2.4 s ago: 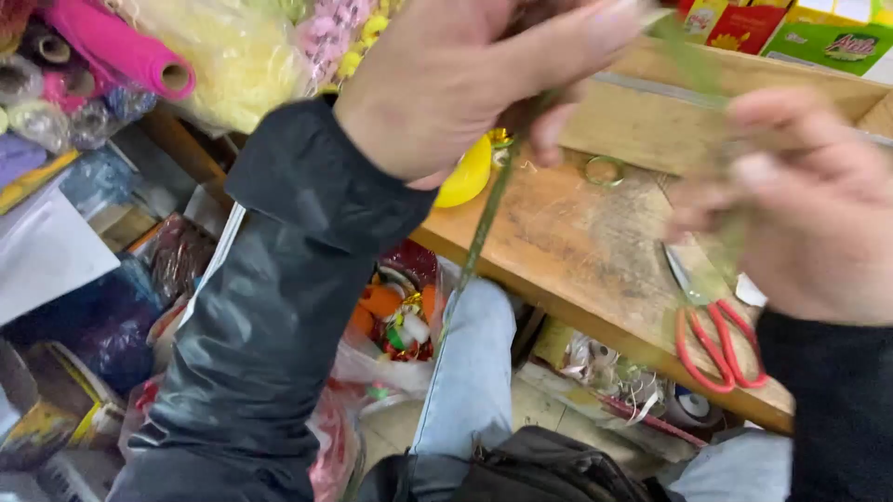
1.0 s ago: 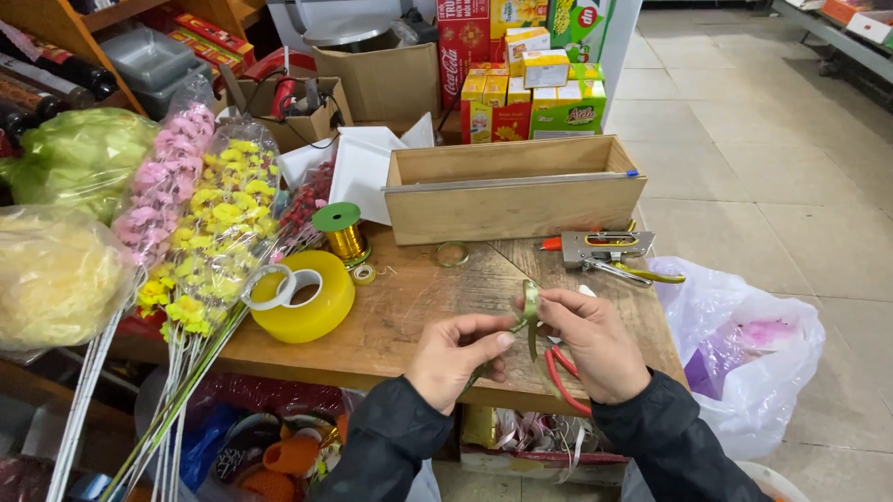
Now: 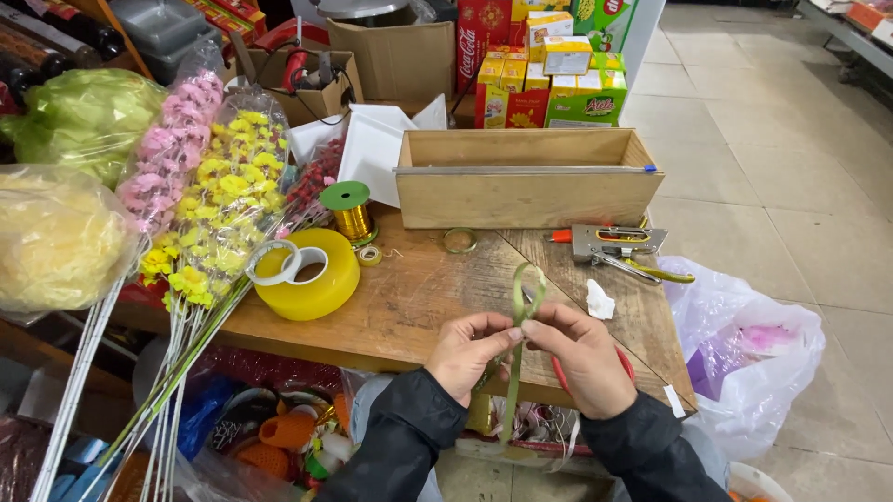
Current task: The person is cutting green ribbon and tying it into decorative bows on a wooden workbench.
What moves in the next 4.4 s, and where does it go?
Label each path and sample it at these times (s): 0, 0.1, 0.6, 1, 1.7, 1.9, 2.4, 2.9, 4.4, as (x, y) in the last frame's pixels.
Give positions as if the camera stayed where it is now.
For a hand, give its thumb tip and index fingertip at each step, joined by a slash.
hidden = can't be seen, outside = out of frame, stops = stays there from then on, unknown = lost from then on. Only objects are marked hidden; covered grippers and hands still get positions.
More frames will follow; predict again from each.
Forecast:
green satin ribbon: (520, 323) (525, 322) (529, 323) (518, 322) (525, 339) (529, 324) (537, 350) (518, 386) (496, 396)
left hand: (521, 334)/(518, 336) (523, 337)/(522, 336) (524, 344)/(519, 341) (517, 345)/(519, 325) (521, 357)/(525, 333) (504, 347)/(507, 316) (444, 404)/(469, 391) (393, 388)/(393, 392) (484, 407)/(485, 370)
right hand: (527, 328)/(523, 322) (526, 324)/(533, 329) (526, 325)/(536, 326) (544, 320)/(534, 319) (523, 348)/(514, 343) (531, 335)/(532, 338) (557, 337)/(550, 336) (524, 381)/(520, 378) (495, 395)/(489, 392)

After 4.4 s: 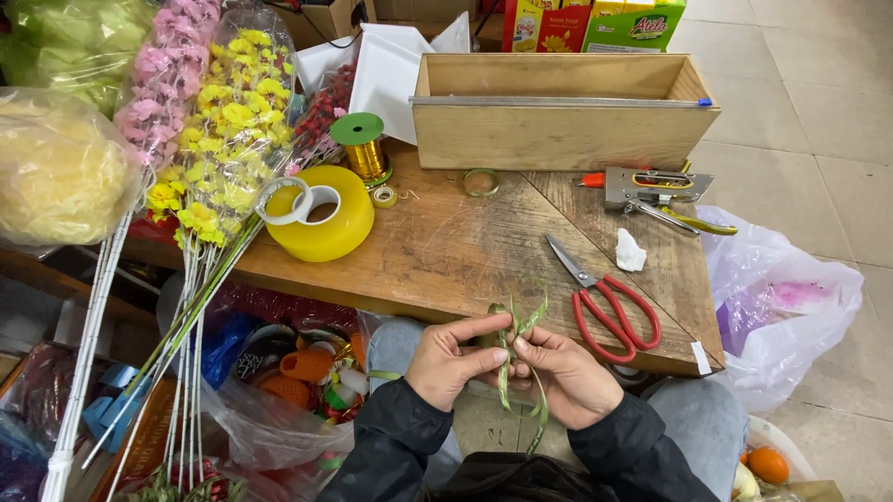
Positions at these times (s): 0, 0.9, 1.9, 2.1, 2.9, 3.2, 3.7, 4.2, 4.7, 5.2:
green satin ribbon: (516, 346) (531, 345) (658, 303) (585, 304) (537, 326) (536, 325) (537, 325) (563, 316) (574, 314) (573, 328)
left hand: (504, 356)/(506, 319) (501, 357)/(512, 335) (556, 282)/(580, 259) (519, 319)/(537, 293) (524, 345)/(531, 301) (523, 342)/(530, 296) (527, 345)/(534, 299) (513, 331)/(519, 284) (471, 376)/(484, 351) (408, 372)/(415, 362)
right hand: (516, 344)/(509, 341) (556, 341)/(546, 342) (645, 309)/(650, 291) (572, 312)/(568, 304) (530, 332)/(521, 317) (533, 334)/(524, 331) (532, 331)/(523, 322) (549, 318)/(550, 315) (571, 310)/(570, 303) (560, 337)/(566, 329)

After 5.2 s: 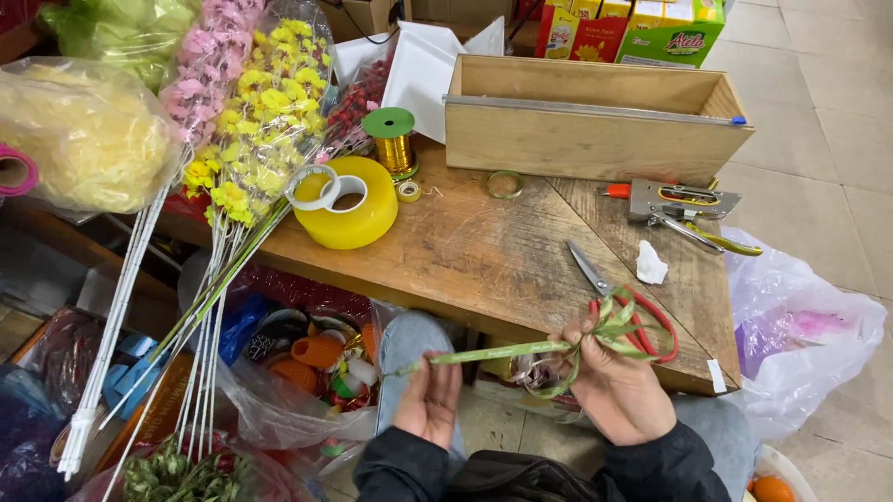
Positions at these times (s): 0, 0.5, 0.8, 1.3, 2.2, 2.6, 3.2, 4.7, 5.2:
green satin ribbon: (593, 335) (593, 346) (568, 346) (544, 350) (542, 346) (577, 356) (687, 314) (556, 323) (556, 324)
left hand: (423, 366)/(431, 357) (508, 293)/(496, 272) (515, 340)/(520, 312) (518, 364)/(521, 321) (528, 365)/(528, 325) (523, 346)/(527, 320) (577, 315)/(579, 311) (537, 343)/(544, 291) (538, 346)/(548, 296)
right hand: (582, 342)/(588, 334) (580, 349)/(580, 344) (555, 349)/(555, 347) (535, 350)/(531, 350) (534, 352)/(528, 333) (604, 344)/(590, 334) (675, 314)/(675, 308) (544, 326)/(538, 314) (544, 325)/(534, 319)

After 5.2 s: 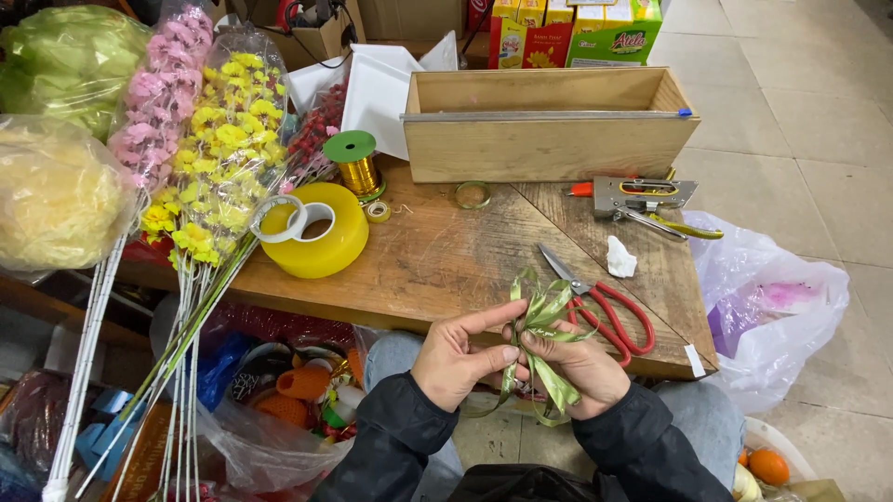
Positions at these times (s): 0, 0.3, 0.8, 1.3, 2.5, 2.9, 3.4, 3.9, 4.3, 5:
green satin ribbon: (533, 332) (534, 331) (558, 321) (569, 327) (560, 351) (530, 359) (527, 359) (545, 348) (636, 335) (561, 336)
left hand: (517, 356)/(521, 305) (517, 355)/(525, 308) (492, 354)/(496, 344) (443, 383)/(451, 370) (493, 354)/(496, 324) (504, 374)/(504, 332) (506, 374)/(506, 331) (488, 365)/(497, 345) (516, 372)/(533, 347) (502, 357)/(510, 316)
right hand: (522, 334)/(512, 328) (524, 339)/(518, 324) (552, 321)/(553, 308) (567, 324)/(569, 311) (547, 351)/(549, 341) (521, 362)/(513, 354) (516, 359)/(508, 352) (565, 343)/(555, 329) (670, 324)/(654, 311) (547, 343)/(546, 327)

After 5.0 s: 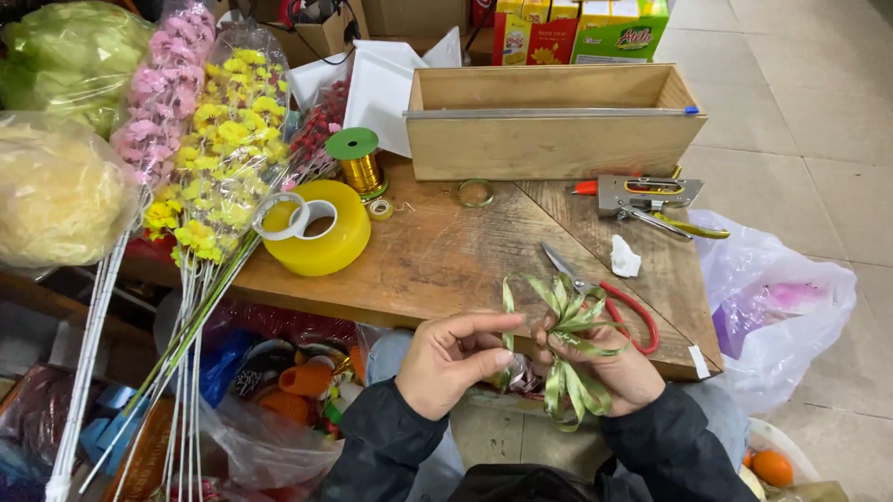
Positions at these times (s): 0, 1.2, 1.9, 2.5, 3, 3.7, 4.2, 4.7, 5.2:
green satin ribbon: (565, 337) (529, 345) (561, 323) (565, 346) (581, 349) (531, 358) (531, 355) (591, 347) (701, 291)
left hand: (505, 358)/(513, 317) (504, 365)/(507, 316) (481, 373)/(485, 372) (414, 343)/(421, 335) (485, 328)/(466, 302) (502, 375)/(503, 332) (506, 372)/(507, 329) (496, 348)/(502, 324) (533, 290)/(523, 283)
right hand: (551, 344)/(550, 328) (518, 352)/(506, 339) (552, 319)/(556, 312) (557, 350)/(561, 337) (574, 353)/(567, 342) (517, 363)/(515, 358) (518, 361)/(509, 354) (605, 337)/(607, 317) (702, 299)/(687, 288)

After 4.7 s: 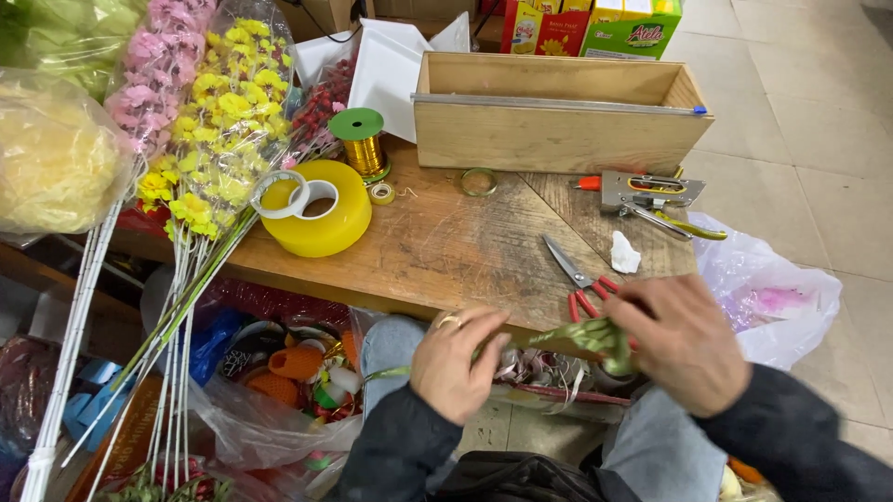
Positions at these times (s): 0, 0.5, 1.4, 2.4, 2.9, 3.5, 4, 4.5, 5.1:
green satin ribbon: (596, 339) (719, 286) (544, 335) (543, 336) (567, 325) (613, 339) (568, 351) (535, 352) (520, 344)
left hand: (501, 336)/(507, 313) (554, 277)/(546, 269) (514, 348)/(519, 307) (501, 348)/(528, 303) (484, 370)/(498, 348) (452, 238)/(463, 212) (498, 344)/(501, 327) (507, 372)/(508, 324) (506, 354)/(493, 315)
right hand: (610, 330)/(614, 310) (711, 296)/(698, 284) (531, 336)/(524, 319) (528, 340)/(519, 311) (560, 319)/(561, 309) (607, 341)/(611, 326) (550, 346)/(545, 338) (522, 354)/(512, 344) (519, 349)/(524, 327)

